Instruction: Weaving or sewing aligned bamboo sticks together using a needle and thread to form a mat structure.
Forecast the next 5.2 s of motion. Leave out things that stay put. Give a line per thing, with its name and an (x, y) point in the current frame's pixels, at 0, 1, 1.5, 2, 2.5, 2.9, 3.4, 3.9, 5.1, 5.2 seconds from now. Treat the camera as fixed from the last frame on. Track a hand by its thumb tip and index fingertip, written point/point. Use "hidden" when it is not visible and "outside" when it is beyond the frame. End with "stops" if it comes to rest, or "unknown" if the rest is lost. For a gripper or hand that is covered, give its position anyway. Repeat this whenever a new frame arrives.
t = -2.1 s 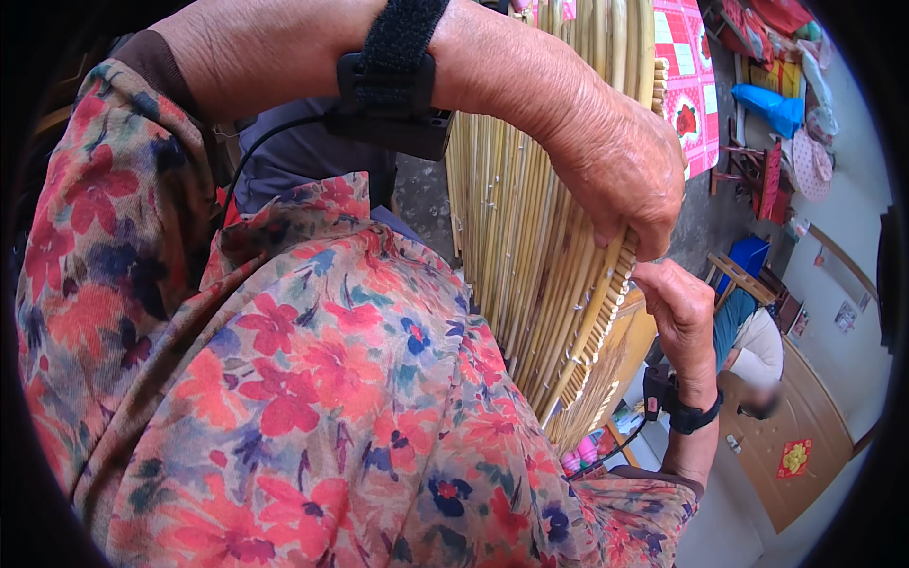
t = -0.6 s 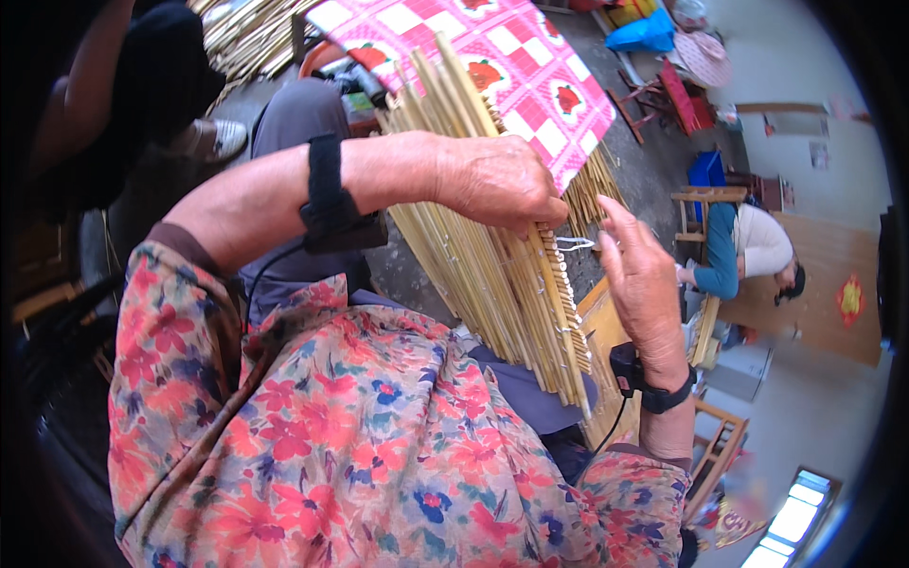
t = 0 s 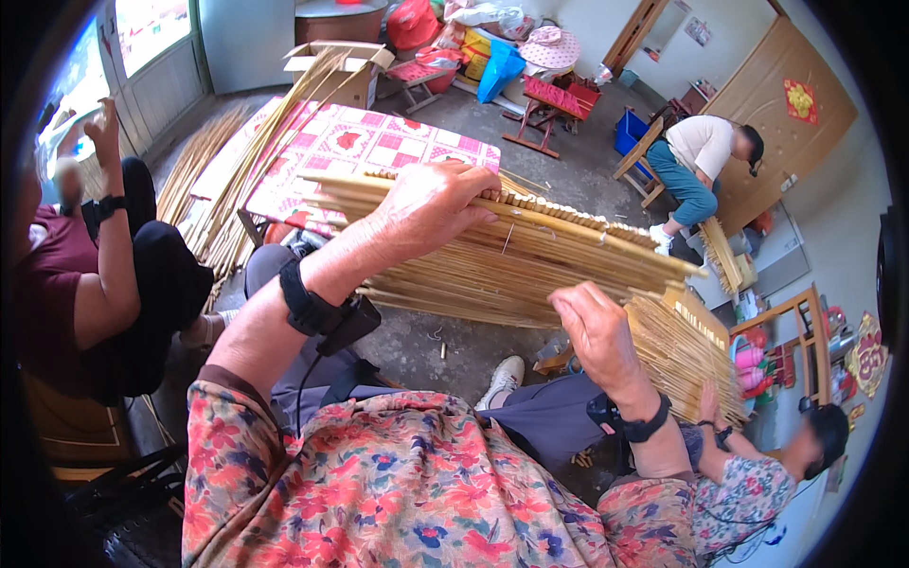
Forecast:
bamboo stick mat: (497, 256) (484, 277) (486, 293) (491, 291) (532, 343) (506, 378) (500, 387) (503, 387) (493, 375) (492, 373)
needle with white thread: (508, 239) hidden hidden (568, 289) (565, 371) (558, 403) (543, 393) (549, 382) (529, 331) (524, 326)
left hand: (485, 221)/(488, 191) (487, 254)/(486, 235) (500, 258)/(499, 245) (508, 263)/(509, 242) (513, 374)/(517, 351) (515, 365)/(522, 358) (535, 374)/(530, 369) (547, 370)/(536, 371) (524, 291)/(516, 292) (521, 287)/(515, 286)
right hand: (558, 300)/(557, 296) (501, 258)/(509, 263) (506, 288)/(516, 298) (599, 315)/(596, 316) (618, 357)/(609, 354) (615, 378)/(597, 389) (586, 392)/(584, 394) (573, 384)/(580, 390) (553, 374)/(555, 370) (553, 373)/(555, 370)

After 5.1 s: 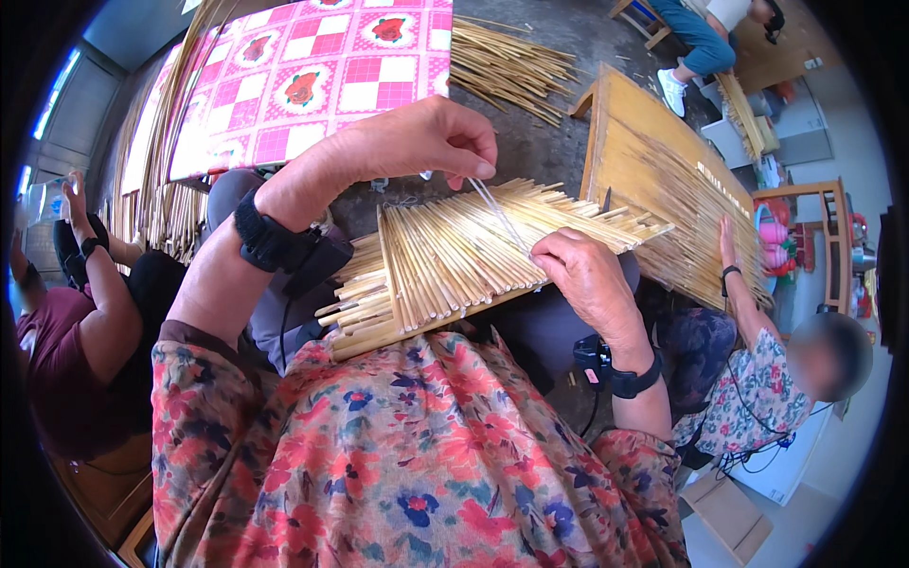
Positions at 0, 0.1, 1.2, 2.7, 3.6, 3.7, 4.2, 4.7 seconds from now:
bamboo stick mat: (476, 258) (474, 256) (504, 248) stops
needle with white thread: (500, 213) (492, 207) (450, 177) (554, 271) (564, 319) (560, 322) (551, 291) (532, 277)
left hand: (479, 170)/(473, 169) (474, 165)/(470, 163) (370, 97)/(390, 113) (529, 177)/(554, 175) (537, 230)/(544, 232) (535, 230)/(539, 232) (532, 237)/(536, 238) (525, 235)/(532, 233)
right hand: (539, 259)/(541, 253) (539, 258)/(542, 253) (595, 281)/(584, 277) (610, 361)/(615, 344) (583, 361)/(574, 360) (580, 367)/(573, 366) (554, 307)/(564, 293) (528, 287)/(530, 274)

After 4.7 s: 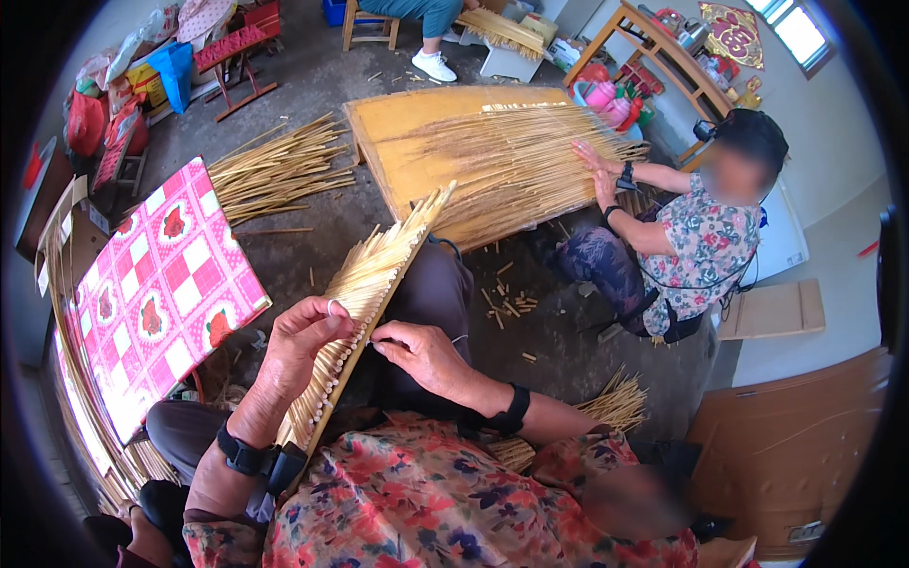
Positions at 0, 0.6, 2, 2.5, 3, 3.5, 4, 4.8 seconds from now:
bamboo stick mat: (355, 301) (348, 326) (369, 287) (371, 281) (359, 290) (299, 305) (282, 297) (270, 308)
needle with white thread: (372, 341) (399, 348) (385, 351) (399, 355) (419, 361) (419, 310) (422, 293) (458, 250)
left hand: (334, 319)/(340, 312) (347, 317)/(355, 314) (358, 346)/(351, 320) (357, 350)/(351, 315) (349, 344)/(342, 315) (279, 314)/(265, 300) (244, 305)/(226, 294) (247, 297)/(229, 279)
right hand: (379, 348)/(375, 337) (428, 358)/(424, 356) (413, 333)/(408, 344) (424, 354)/(419, 366) (461, 351)/(452, 355) (526, 327)/(524, 327) (587, 315)/(585, 314) (674, 279)/(671, 278)

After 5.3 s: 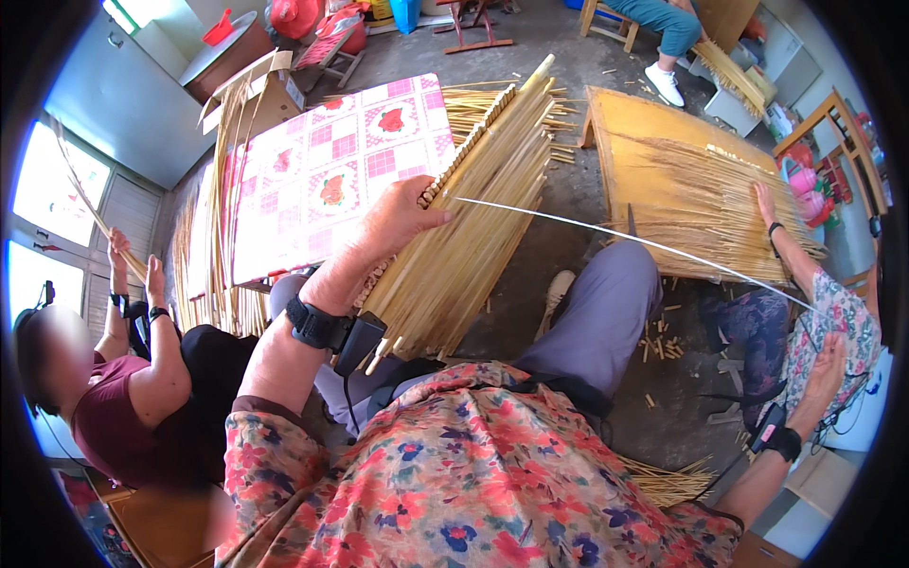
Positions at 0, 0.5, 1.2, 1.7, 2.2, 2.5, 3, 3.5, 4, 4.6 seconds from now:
bamboo stick mat: (457, 227) (465, 226) (453, 214) (455, 210) (452, 220) (450, 215) (455, 213) (455, 208) (488, 226) (534, 269)
needle with white thread: (639, 240) (630, 284) (458, 212) (479, 212) (449, 207) (440, 205) (435, 206) (438, 207) (496, 237) (577, 333)
left hand: (445, 216)/(440, 191) (437, 220)/(433, 193) (428, 232)/(424, 207) (425, 230)/(423, 201) (427, 228)/(426, 205) (425, 226)/(424, 205) (426, 228)/(423, 203) (425, 229)/(423, 202) (492, 250)/(487, 222) (548, 331)/(548, 270)
right hand: (840, 343)/(838, 336) (802, 274)/(799, 259) (455, 214)/(463, 218) (493, 181)/(493, 190) (463, 216)/(463, 212) (453, 220)/(447, 206) (451, 227)/(442, 208) (457, 225)/(445, 209) (511, 227)/(500, 222) (589, 339)/(580, 330)

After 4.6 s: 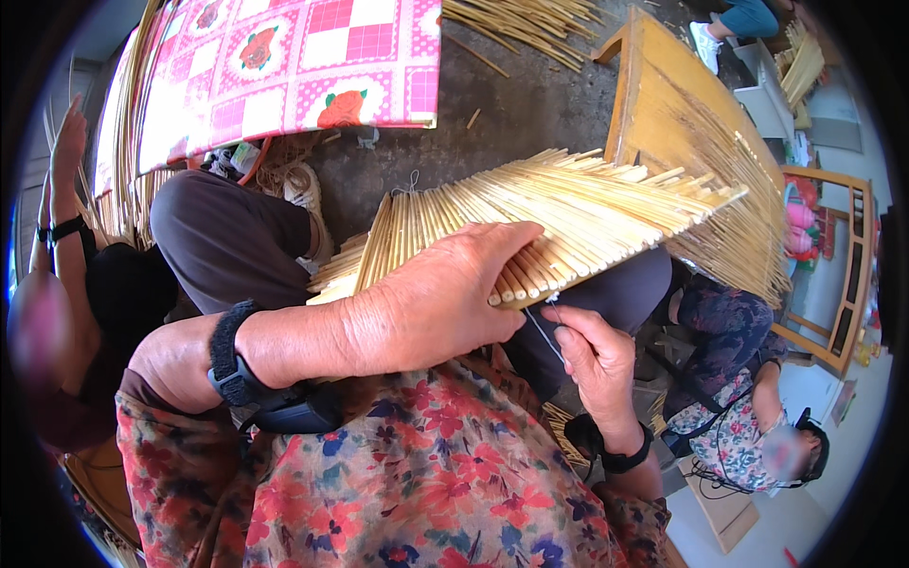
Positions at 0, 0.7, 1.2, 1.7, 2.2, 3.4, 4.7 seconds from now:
needle with white thread: (545, 319) (555, 344) (552, 349) (550, 325) (540, 319) (542, 339) (544, 338)
left hand: (514, 324)/(538, 233) (467, 363)/(537, 266) (465, 367)/(540, 269) (453, 356)/(536, 262) unknown

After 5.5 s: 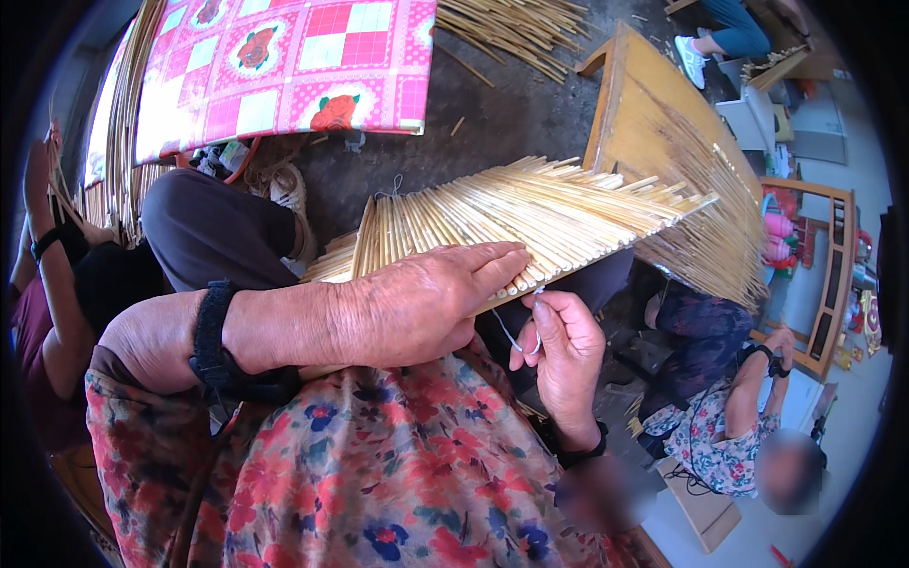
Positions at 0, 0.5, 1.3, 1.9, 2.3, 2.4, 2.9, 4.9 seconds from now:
bamboo stick mat: (497, 227) (491, 238) (530, 227) (481, 225) (446, 235) (417, 225) (377, 233) (329, 232)
needle with white thread: (520, 329) (526, 317) (519, 272) (476, 231) (416, 243) (400, 235) (376, 187) (391, 208)
left hand: (459, 319)/(525, 250) (473, 318)/(531, 250) (465, 277)/(517, 233) (423, 199)/(476, 182) (334, 209)/(394, 196) (317, 202)/(378, 189) (313, 238)/(358, 215) (331, 242)/(349, 226)
right hand: (537, 303)/(522, 300) (552, 279)/(534, 272) (553, 235)/(533, 252) (557, 195)/(569, 192) (463, 192)/(475, 188) (436, 189)/(453, 184) (380, 207)/(397, 202) (419, 181)/(408, 160)

